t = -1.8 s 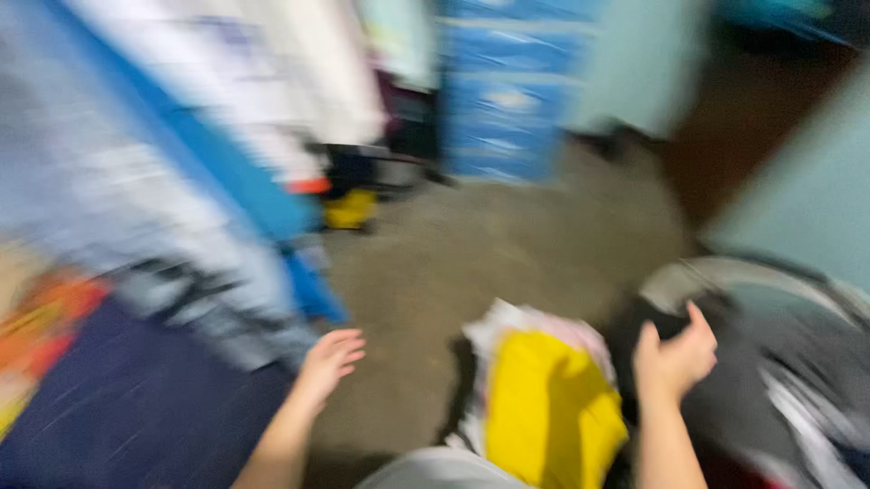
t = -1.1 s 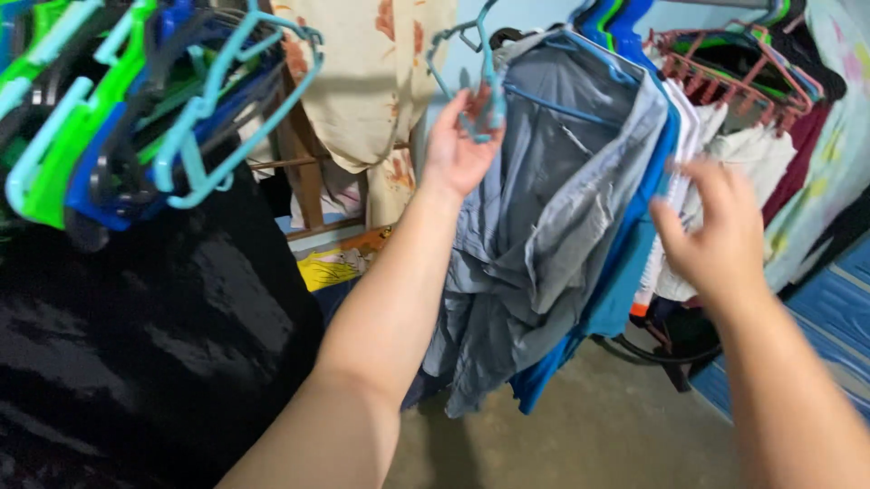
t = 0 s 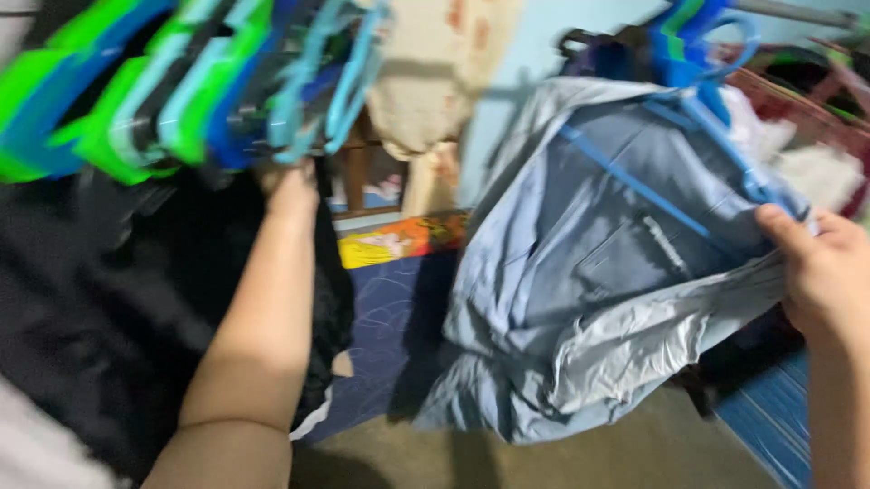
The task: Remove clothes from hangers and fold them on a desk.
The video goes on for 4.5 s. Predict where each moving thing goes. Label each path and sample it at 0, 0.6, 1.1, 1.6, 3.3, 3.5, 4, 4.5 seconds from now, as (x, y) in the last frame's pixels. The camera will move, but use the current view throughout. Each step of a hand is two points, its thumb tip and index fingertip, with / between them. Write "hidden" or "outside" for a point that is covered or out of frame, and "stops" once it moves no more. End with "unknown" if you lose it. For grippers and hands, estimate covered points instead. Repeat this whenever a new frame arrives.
light blue jeans on a blue hanger: (618, 265) (641, 404) (586, 386) (459, 229) (376, 312) stops
bunch of green, blue and black hangers: (177, 95) (358, 68) (616, 82) (617, 153) (461, 99) (449, 106) (462, 109) (457, 64)
light blue plastic hanger: (356, 75) (425, 82) hidden hidden (506, 56) (481, 96) (490, 97) hidden
purple and blue tank tops: hidden (567, 184) (567, 184) (567, 184) (549, 244) (553, 230) (548, 227) (574, 334)
pair of black hangers: (598, 52) (598, 52) hidden hidden (644, 67) (635, 37) (613, 55) (661, 231)
left hand: (283, 126)/(257, 109) (397, 108)/(399, 95) (502, 167)/(524, 120) (371, 270)/(382, 265) outside outside outside (688, 150)/(663, 86)
right hand: (774, 212)/(763, 214) (779, 359)/(767, 356) (682, 334)/(703, 347) (584, 13)/(619, 5) (512, 115)/(528, 92) (578, 67)/(581, 64) (639, 102)/(661, 101) (722, 302)/(738, 296)

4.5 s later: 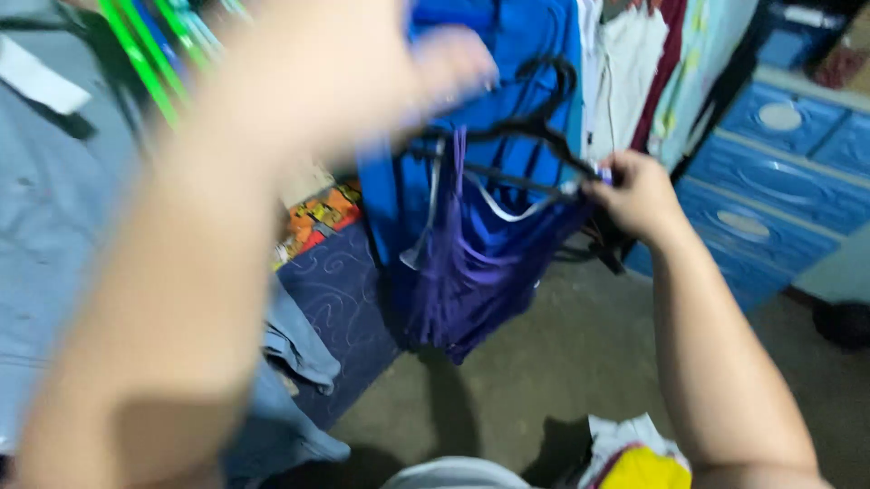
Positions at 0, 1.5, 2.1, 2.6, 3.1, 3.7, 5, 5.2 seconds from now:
purple and blue tank tops: (483, 265) (514, 440) (523, 462) (472, 437) (494, 416) (491, 418) (478, 416) (478, 407)
pair of black hangers: (517, 143) (551, 392) (570, 347) (561, 395) (555, 380) (583, 394) (573, 401) (560, 415)
left hand: (479, 68)/outside (497, 412)/(486, 399) (516, 382)/(522, 383) (540, 401)/(547, 387) (532, 373)/(523, 383) (461, 331)/(466, 318) (488, 350)/(488, 348) (478, 354)/(477, 358)
right hand: (587, 189)/(597, 178) (568, 411)/(572, 416) (558, 408)/(576, 388) (563, 427)/(571, 404) (556, 414)/(562, 400) (600, 436)/(608, 423) (631, 440)/(607, 391) (619, 459)/(603, 391)

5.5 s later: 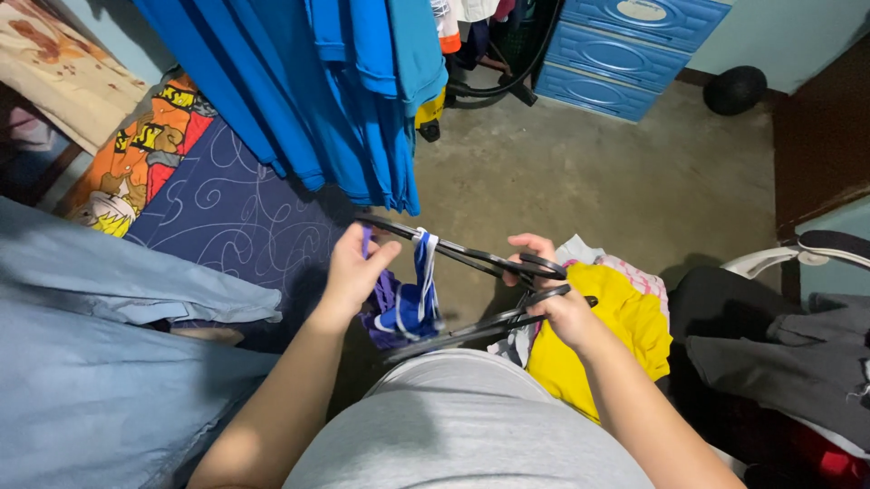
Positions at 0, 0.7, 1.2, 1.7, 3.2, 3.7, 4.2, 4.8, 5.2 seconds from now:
purple and blue tank tops: (405, 302) (353, 285) (355, 323) (295, 334) (596, 266) outside hidden hidden hidden
pair of black hangers: (483, 285) (518, 284) (396, 219) outside hidden hidden hidden outside outside
blue and teal polo shirts: (313, 88) (313, 88) (313, 88) (313, 88) (313, 88) (313, 88) (313, 88) (313, 88) outside
left hand: (398, 246)/(389, 233) (245, 208)/(262, 201) (328, 192)/(342, 196) (252, 199)/(252, 206) (513, 194)/(535, 195) (526, 228)/(538, 233) (352, 147)/(363, 145) outside unknown
right hand: (533, 315)/(514, 244) (552, 254)/(540, 236) (410, 158)/(398, 194) (275, 47)/(325, 54) (696, 270)/(671, 252) outside (677, 242)/(716, 212) outside outside

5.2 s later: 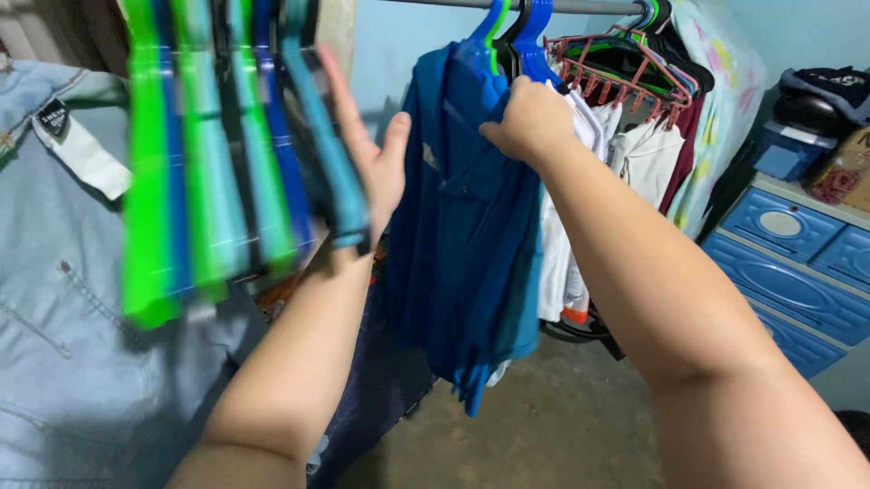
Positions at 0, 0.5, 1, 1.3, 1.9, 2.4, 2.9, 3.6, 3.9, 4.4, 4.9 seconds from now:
bunch of green, blue and black hangers: (231, 156) (128, 196) (100, 198) stops
light blue plastic hanger: (326, 143) (241, 169) (230, 186) stops
pair of black hangers: (351, 163) (270, 163) (258, 175) stops
blue and teal polo shirts: (462, 224) (437, 250) (416, 237) (425, 230) (525, 413) outside outside outside outside outside outside
blue and green hangers: (480, 52) (444, 53) (392, 63) (416, 57) (621, 321) (635, 471) (731, 473) (654, 479) (570, 425) (446, 406) (445, 154)
left hand: (405, 117)/(320, 57) (332, 128)/(270, 78) (386, 182)/(351, 126) (372, 215)/(350, 175) (499, 414)/(491, 393) outside outside (475, 430)/(473, 430) outside/(490, 436) (420, 388)/(434, 399) (440, 395)/(447, 397)
right hand: (484, 129)/(520, 99) (441, 97)/(474, 84) (402, 83)/(437, 53) (440, 57)/(466, 33) (604, 342)/(593, 318) (633, 445)/(627, 446) (685, 465)/(684, 462) (682, 423)/(671, 418) (653, 406)/(650, 389) (506, 453)/(499, 412) (494, 139)/(502, 119)

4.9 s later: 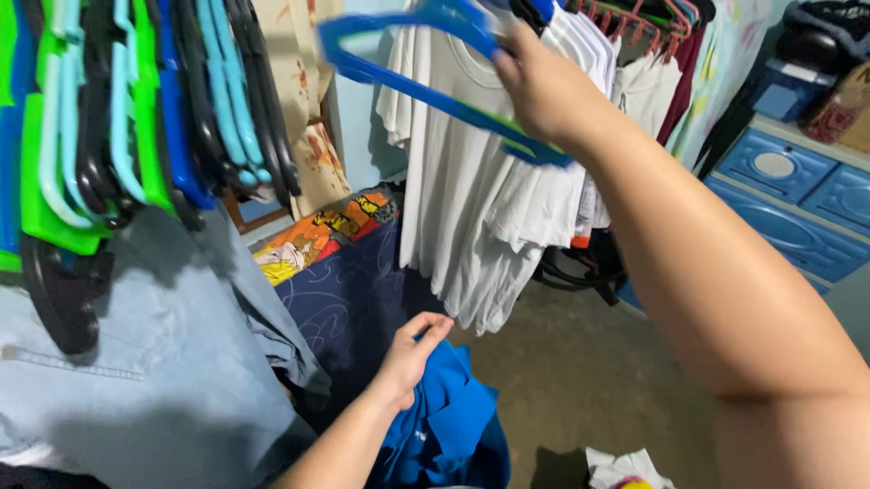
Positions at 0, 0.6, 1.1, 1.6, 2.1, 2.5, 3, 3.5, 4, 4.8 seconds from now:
blue and teal polo shirts: (442, 421) (445, 408) (564, 421) outside outside outside hidden hidden hidden hidden
blue and green hangers: (449, 75) (395, 103) hidden hidden hidden hidden (375, 72) stops
white T-shirts: (483, 183) (483, 183) (483, 183) (483, 183) (483, 183) (483, 183) (483, 183) (483, 183) (473, 155) (479, 266)
black and blue hangers: (523, 14) (523, 14) (523, 14) (523, 14) (523, 14) (523, 14) (523, 14) (523, 14) outside (562, 173)
left hand: (446, 324)/(452, 327) (436, 303)/(444, 303) (642, 375)/(655, 385) (727, 476)/(736, 476) outside (670, 450)/(676, 452) (517, 328)/(525, 329) (396, 280)/(409, 277) (368, 275)/(382, 271) (414, 278)/(364, 227)
right hand: (496, 63)/(504, 43) (443, 123)/(431, 68) (574, 449)/(598, 418) unknown

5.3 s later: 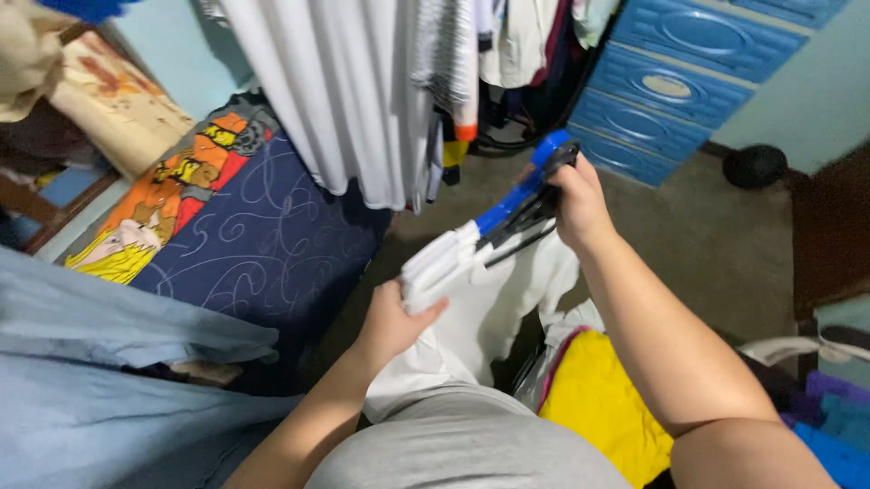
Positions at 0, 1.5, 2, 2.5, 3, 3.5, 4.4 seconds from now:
white T-shirts: (462, 306) (471, 336) (668, 309) outside outside outside outside
black and blue hangers: (523, 206) (603, 310) outside outside (760, 463) (603, 345) (640, 346)
left hand: (446, 303)/(426, 285) (513, 293)/(511, 285) outside outside (702, 451)/(730, 433) (572, 349)/(562, 330) (609, 353)/(599, 340)
right hand: (553, 174)/(542, 157) (677, 265)/(669, 265) outside outside (824, 453)/(841, 441) (773, 426)/outside outside

